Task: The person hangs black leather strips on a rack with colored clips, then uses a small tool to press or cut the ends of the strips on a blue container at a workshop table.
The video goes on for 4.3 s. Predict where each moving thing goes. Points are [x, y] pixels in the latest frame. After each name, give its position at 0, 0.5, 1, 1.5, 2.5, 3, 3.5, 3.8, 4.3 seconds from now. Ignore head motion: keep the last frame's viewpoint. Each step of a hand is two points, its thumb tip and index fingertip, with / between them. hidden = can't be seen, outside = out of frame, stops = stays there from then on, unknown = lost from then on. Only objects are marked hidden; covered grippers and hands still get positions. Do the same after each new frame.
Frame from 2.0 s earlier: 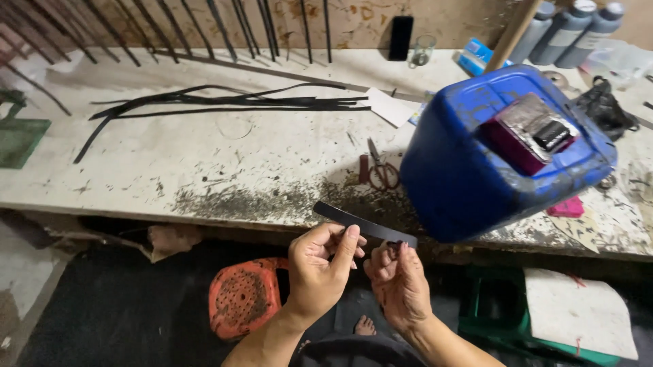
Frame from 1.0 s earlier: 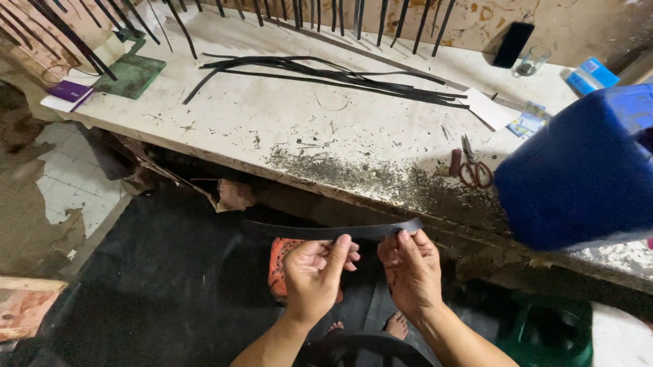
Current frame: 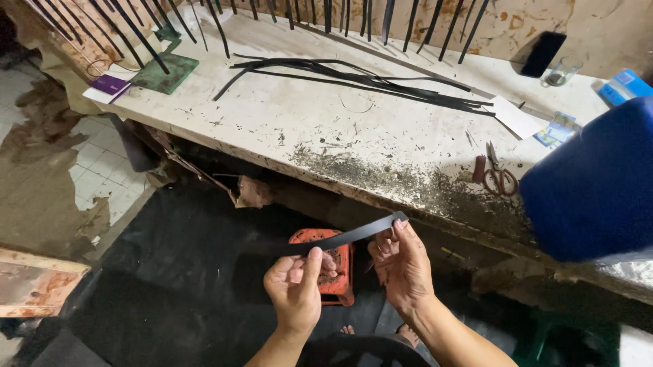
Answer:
wide black leather strip: [329, 243] [324, 239] [323, 233] [323, 239] [317, 263] [327, 271] [359, 285] [375, 293] [374, 306]
left hand: [318, 251]/[319, 274] [324, 247]/[330, 258] [317, 241]/[319, 267] [319, 249]/[322, 263] [303, 276]/[315, 293] [310, 287]/[323, 302] [319, 311]/[331, 335] [327, 328]/[343, 340] [340, 352]/[352, 357]
right hand: [395, 223]/[397, 233] [373, 229]/[372, 233] [374, 218]/[375, 224] [369, 225]/[367, 230] [370, 243]/[368, 245] [375, 253]/[371, 256] [412, 257]/[409, 262] [441, 258]/[439, 264] [446, 274]/[460, 286]

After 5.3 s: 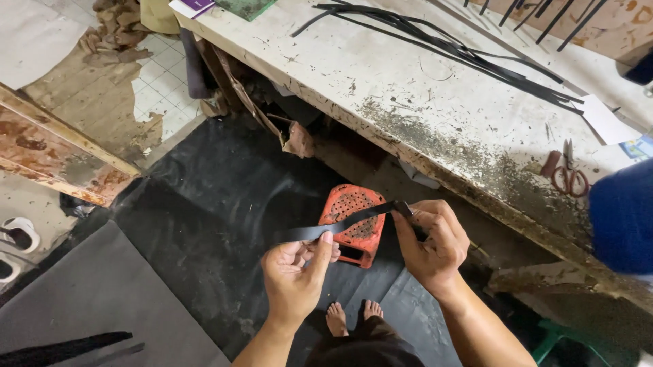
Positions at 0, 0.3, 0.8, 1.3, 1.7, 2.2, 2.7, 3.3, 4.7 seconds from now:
wide black leather strip: [342, 224] [329, 205] [331, 142] [342, 87] [348, 49] [341, 27] outside outside outside
left hand: [330, 237]/[336, 242] [316, 216]/[323, 224] [312, 161]/[315, 170] [326, 96]/[327, 111] [328, 66]/[329, 77] [318, 45]/[320, 53] outside outside unknown
right hand: [396, 210]/[415, 226] [384, 189]/[406, 199] [384, 129]/[426, 103] [395, 68]/[415, 69] [400, 25]/[422, 19] outside/[403, 2] outside unknown

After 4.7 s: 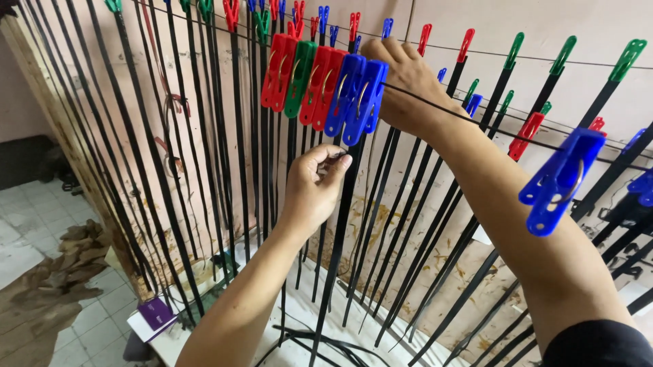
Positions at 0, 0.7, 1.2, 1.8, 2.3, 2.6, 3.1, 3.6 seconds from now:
wide black leather strip: [339, 234] [342, 211] [336, 211] [341, 210] [343, 210] [333, 217] [322, 230] [321, 230]
left hand: [348, 161]/[350, 161] [354, 143]/[354, 149] [358, 105]/[361, 110] [358, 102]/[354, 114] [358, 121]/[359, 130] [339, 156]/[348, 149] [328, 173]/[330, 160] [324, 160]/[325, 155]
right hand: [357, 90]/[356, 62] [360, 67]/[366, 63] [365, 46]/[381, 69] [374, 60]/[373, 63] [374, 51]/[375, 51] [366, 47]/[363, 47] [359, 41]/[353, 39] [346, 42]/[346, 29]

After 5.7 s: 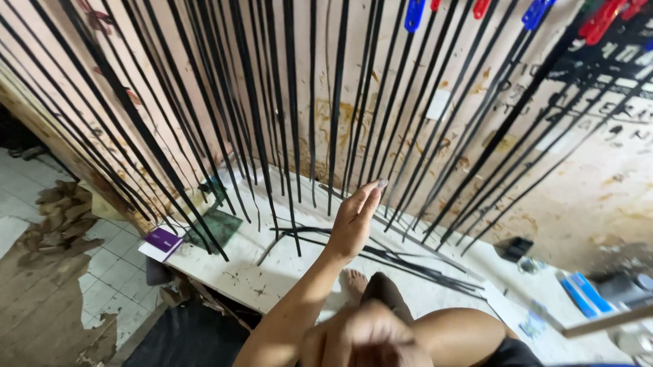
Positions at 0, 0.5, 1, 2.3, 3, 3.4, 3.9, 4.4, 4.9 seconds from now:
left hand: [377, 192]/[384, 179] [378, 246]/[391, 244] [381, 305]/[386, 304] outside outside [454, 323]/[456, 320] [449, 287]/[451, 292] [448, 283]/[449, 287] [456, 285]/[457, 288]

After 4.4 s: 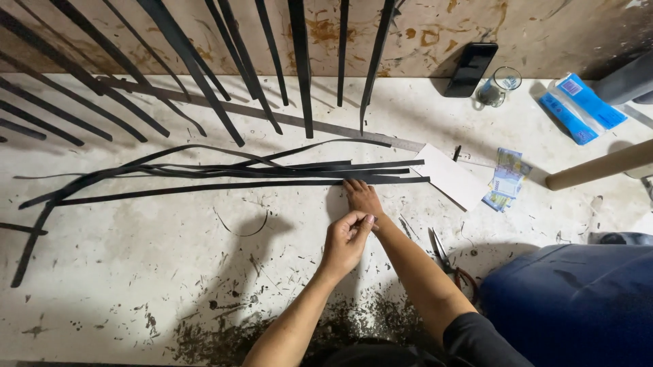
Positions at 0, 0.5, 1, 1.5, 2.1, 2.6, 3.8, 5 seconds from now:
narrow black leather strip: [245, 186] [266, 201] [378, 319] outside outside hidden outside outside
left hand: [373, 217]/[378, 222] [386, 223]/[391, 226] [442, 276]/[444, 263] [523, 362]/[518, 354] outside outside outside outside
right hand: [349, 198]/[343, 183] [372, 222]/[368, 212] [466, 266]/[453, 261] [540, 362]/[525, 346] outside outside outside outside

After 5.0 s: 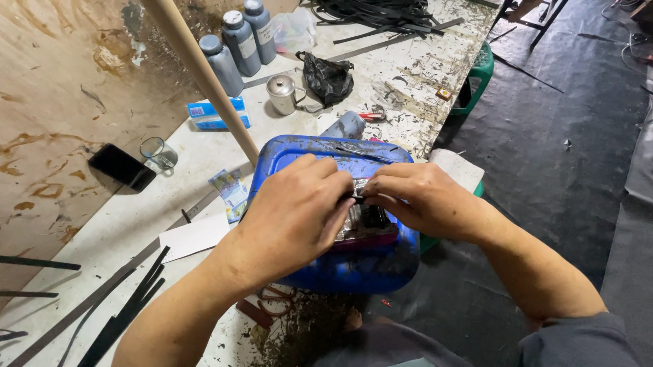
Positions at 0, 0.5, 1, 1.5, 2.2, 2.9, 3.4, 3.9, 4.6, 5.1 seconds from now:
narrow black leather strip: [355, 200] [345, 207] [267, 205] [269, 205] [269, 212] [375, 201] stops
left hand: [353, 202]/[340, 200] [331, 211]/[333, 208] [355, 207]/[356, 208] stops
right hand: [369, 201]/[367, 196] [364, 202]/[371, 204] [388, 200]/[394, 202] [393, 198]/[402, 204] [383, 198]/[388, 202] [403, 198]/[409, 200] [406, 202]/[412, 205] [396, 199]/[401, 203] [406, 202]/[410, 205] [410, 202]/[415, 205]

